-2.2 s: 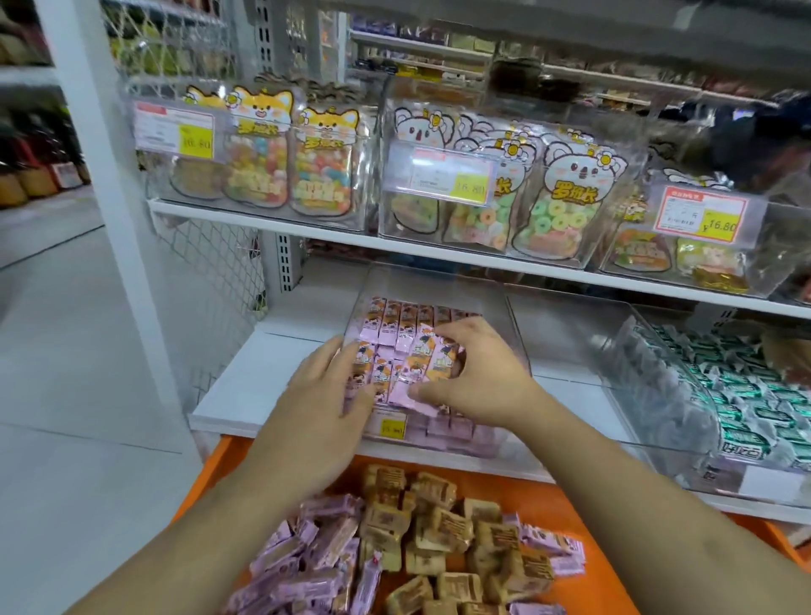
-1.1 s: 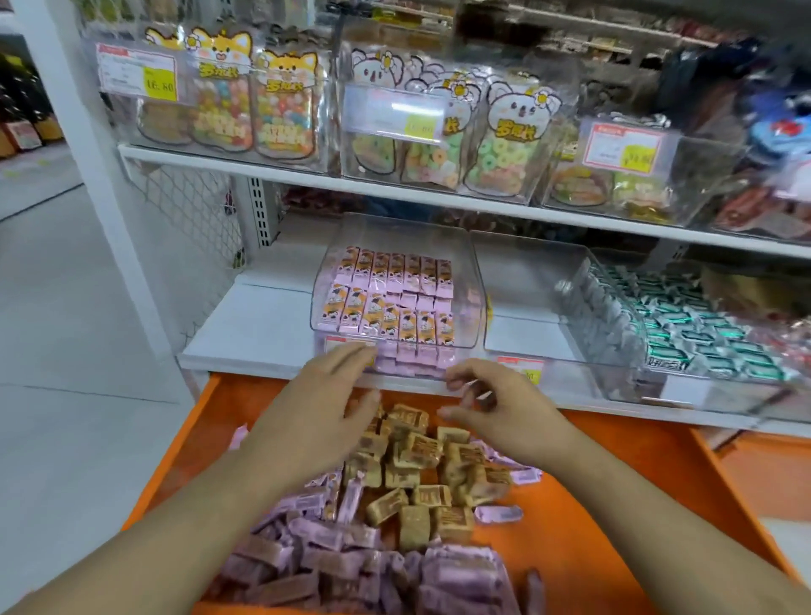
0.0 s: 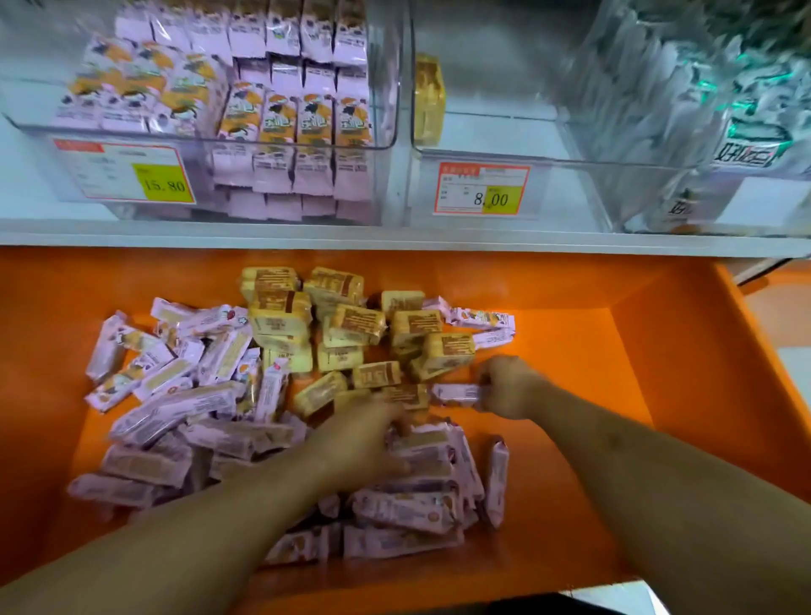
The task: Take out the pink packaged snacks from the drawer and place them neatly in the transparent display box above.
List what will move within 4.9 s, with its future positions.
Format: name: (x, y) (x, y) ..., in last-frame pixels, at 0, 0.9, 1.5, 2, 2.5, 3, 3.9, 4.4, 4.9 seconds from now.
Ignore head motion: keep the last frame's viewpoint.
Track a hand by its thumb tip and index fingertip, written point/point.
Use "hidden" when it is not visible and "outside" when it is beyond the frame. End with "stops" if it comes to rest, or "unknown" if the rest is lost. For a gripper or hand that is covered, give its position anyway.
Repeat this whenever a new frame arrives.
pink snack packet: (421, 439) (276, 225) (232, 186) (232, 258) (162, 212) (107, 122) (235, 92) (228, 97) (228, 97)
pink snack packet: (459, 394) (372, 345) (270, 235) (303, 270) (255, 210) (216, 143) (288, 97) (272, 91) (273, 106)
left hand: (411, 466)/(410, 433) (231, 310)/(250, 233) (201, 175)/(234, 141) (276, 311)/(279, 230) (231, 231)/(183, 163) (149, 80)/(168, 80) (131, 135)/(122, 51) (132, 138)/(124, 39) (374, 365)/(377, 289)
right hand: (482, 404)/(483, 396) (443, 354)/(418, 275) (276, 119)/(334, 198) (246, 133)/(378, 227) (154, 375)/(130, 6) (29, 280)/outside (204, 133)/(236, 5) (194, 99)/outside (428, 311)/(441, 261)

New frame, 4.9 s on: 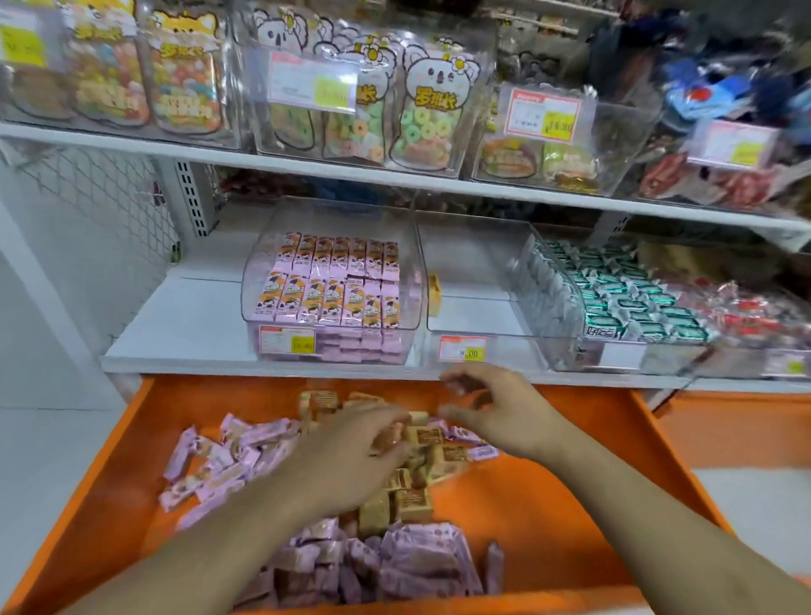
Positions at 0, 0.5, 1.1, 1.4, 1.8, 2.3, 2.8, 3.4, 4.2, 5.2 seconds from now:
pink snack packet: hidden (437, 525) (426, 539) (424, 485) (395, 387) (325, 323) (348, 339) (350, 337) (369, 272) (372, 295)
pink snack packet: (482, 453) (482, 453) (479, 470) (506, 473) (471, 372) (409, 368) (374, 363) (378, 345) (391, 282) (392, 300)
left hand: (414, 437)/(412, 401) (445, 540)/(444, 504) (423, 546)/(421, 525) (429, 497)/(418, 475) (399, 419)/(386, 387) (332, 348)/(321, 307) (362, 375)/(348, 324) (366, 373)/(347, 335) (375, 312)/(375, 240) (379, 310)/(377, 269)
right hand: (439, 412)/(444, 387) (495, 466)/(482, 443) (487, 478)/(495, 471) (511, 487)/(516, 470) (472, 392)/(493, 379) (436, 373)/(421, 352) (382, 344)/(389, 331) (346, 399)/(366, 302) (368, 315)/(381, 249) (374, 318)/(375, 265)

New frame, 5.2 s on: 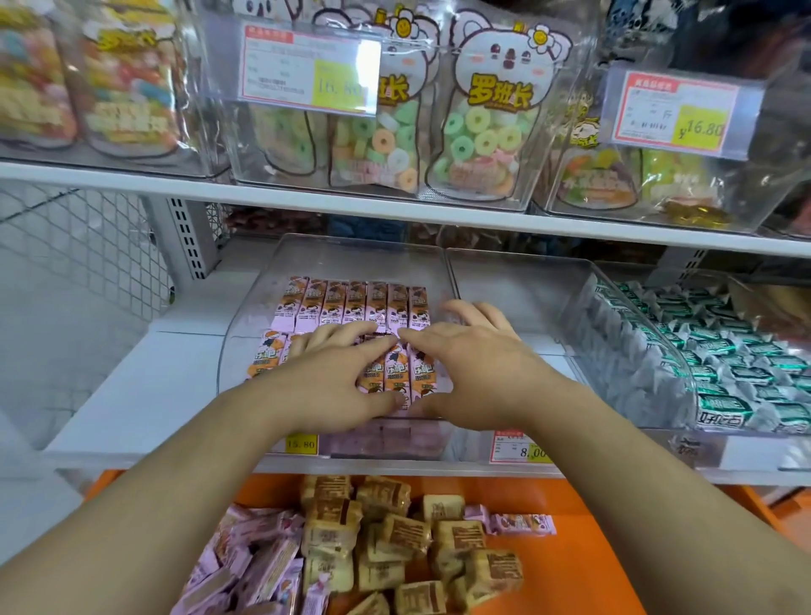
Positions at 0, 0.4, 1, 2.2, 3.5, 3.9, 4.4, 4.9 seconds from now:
pink snack packet: hidden hidden hidden outside (325, 561) (320, 490) (376, 546) (347, 530)
pink snack packet: hidden hidden hidden outside (445, 522) (453, 520) (422, 552) (399, 528)
left hand: (407, 390)/(402, 329) (401, 369)/(432, 349) (413, 407)/(434, 383) outside (357, 441)/(360, 486) (358, 501)/(334, 452) (421, 582)/(405, 518) (394, 526)/(365, 500)
right hand: (399, 404)/(400, 324) (410, 402)/(409, 298) (466, 446)/(462, 332) outside (427, 599)/(472, 531) (459, 546)/(450, 503) (431, 544)/(431, 469) outside/(361, 425)

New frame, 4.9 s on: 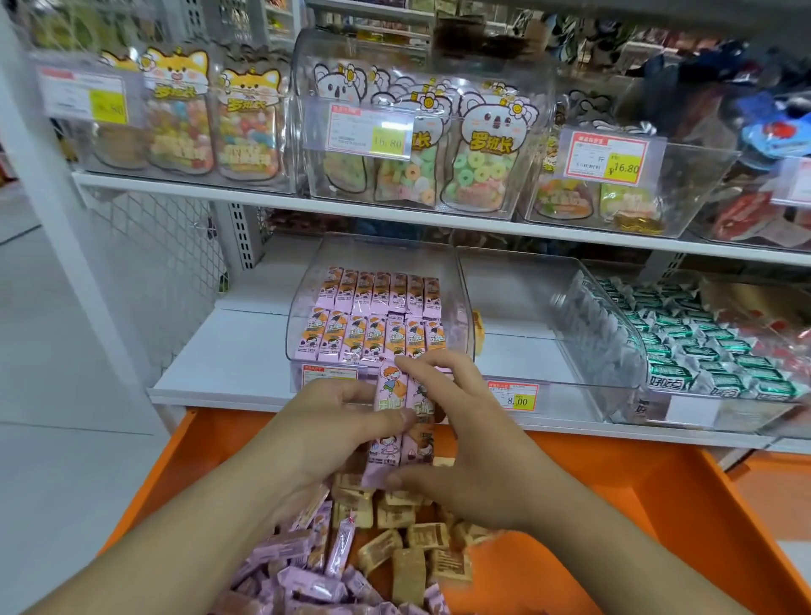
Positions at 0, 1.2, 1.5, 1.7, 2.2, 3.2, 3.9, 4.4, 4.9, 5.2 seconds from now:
pink snack packet: (387, 418) (326, 280) stops
pink snack packet: (418, 421) (344, 275) (343, 274) (345, 281) stops
pink snack packet: hidden hidden hidden hidden hidden (338, 569) (392, 523) (391, 436) (377, 432) (374, 426)
pink snack packet: hidden hidden hidden hidden hidden (363, 579) (420, 506) (434, 438) (410, 435) (408, 426)
left hand: (415, 419)/(396, 406) (295, 317)/(284, 276) (291, 320)/(284, 279) (290, 326)/(286, 285) (312, 447)/(317, 411) (334, 586)/(331, 580) (412, 465)/(423, 484) (403, 430)/(398, 401) (406, 437)/(401, 408) (400, 431)/(390, 406)
right hand: (381, 481)/(396, 355) (326, 297)/(332, 271) (323, 291)/(340, 248) (332, 295)/(354, 254) (365, 498)/(372, 458) (361, 578)/(371, 581) (402, 439)/(457, 468) (432, 417)/(446, 411) (410, 435)/(426, 407) (377, 482)/(385, 367)

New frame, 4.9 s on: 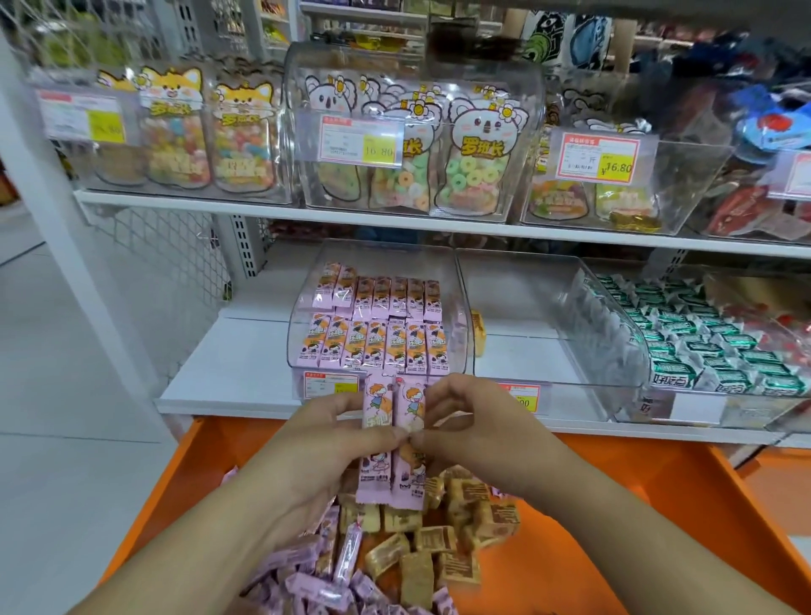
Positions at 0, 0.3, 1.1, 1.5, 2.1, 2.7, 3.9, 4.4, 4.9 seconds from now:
pink snack packet: (376, 437) (373, 432) (367, 412) (367, 401) (363, 287) stops
pink snack packet: (409, 440) (408, 430) (404, 412) (403, 399) (388, 285) (381, 286) hidden hidden (381, 287)
pink snack packet: hidden hidden hidden hidden hidden hidden outside outside (471, 557)
pink snack packet: (515, 485) (515, 485) (515, 485) (515, 485) (515, 485) (515, 485) (515, 485) (519, 512) (566, 494)
left hand: (405, 442)/(400, 412) (399, 437)/(389, 412) (396, 418)/(385, 375) (377, 380)/(372, 368) (311, 340)/(287, 286) (314, 349)/(288, 292) outside/(498, 598) outside (483, 552)/(475, 534)
right hand: (409, 440)/(425, 411) (376, 488)/(383, 373) (357, 467)/(377, 342) (362, 456)/(374, 345) (356, 307)/(375, 259) (362, 304)/(383, 260) (545, 519)/(527, 485) (528, 521)/(537, 515) (567, 503)/(585, 507)

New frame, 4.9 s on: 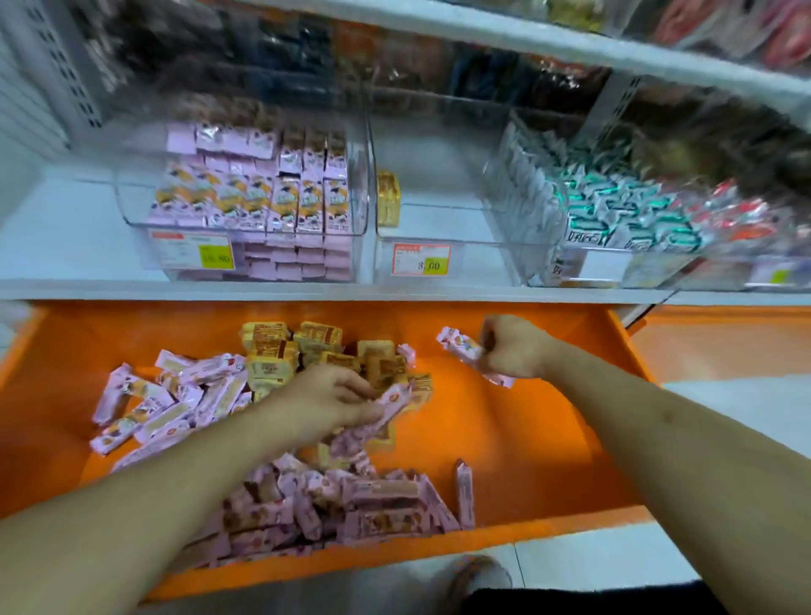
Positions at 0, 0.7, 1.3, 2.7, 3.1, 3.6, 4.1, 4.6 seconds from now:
pink snack packet: (374, 418) (246, 275) (237, 234) (208, 205) (258, 127) (269, 113) (262, 109) (215, 93)
pink snack packet: (474, 355) (295, 266) (265, 225) (237, 202) (283, 124) (287, 107) (281, 107) (243, 96)
left hand: (386, 412)/(380, 398) (298, 273)/(254, 278) (280, 255)/(243, 242) (254, 223)/(234, 226) (171, 177)/(127, 106) (162, 179)/(99, 98) (162, 182)/(98, 98) (206, 246)/(167, 156)
right hand: (475, 364)/(492, 366) (296, 301)/(342, 279) (271, 281)/(303, 237) (224, 304)/(230, 162) (262, 171)/(282, 83) (278, 148)/(275, 83) (272, 135)/(274, 78) (331, 262)/(335, 223)

